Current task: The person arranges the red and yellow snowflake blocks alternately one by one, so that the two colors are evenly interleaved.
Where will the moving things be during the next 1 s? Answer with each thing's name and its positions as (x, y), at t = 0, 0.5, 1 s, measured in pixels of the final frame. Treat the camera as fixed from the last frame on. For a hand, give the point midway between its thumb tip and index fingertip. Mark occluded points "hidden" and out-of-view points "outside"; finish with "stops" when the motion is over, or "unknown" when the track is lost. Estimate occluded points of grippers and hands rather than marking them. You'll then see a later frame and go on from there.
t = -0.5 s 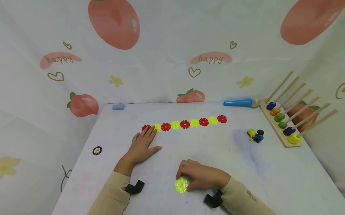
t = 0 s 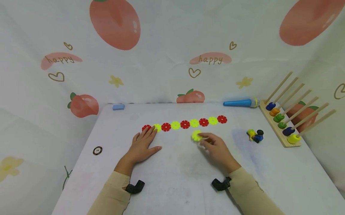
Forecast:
yellow snowflake block: (197, 136) (233, 119) (233, 120)
right hand: (198, 139) (229, 122) (226, 127)

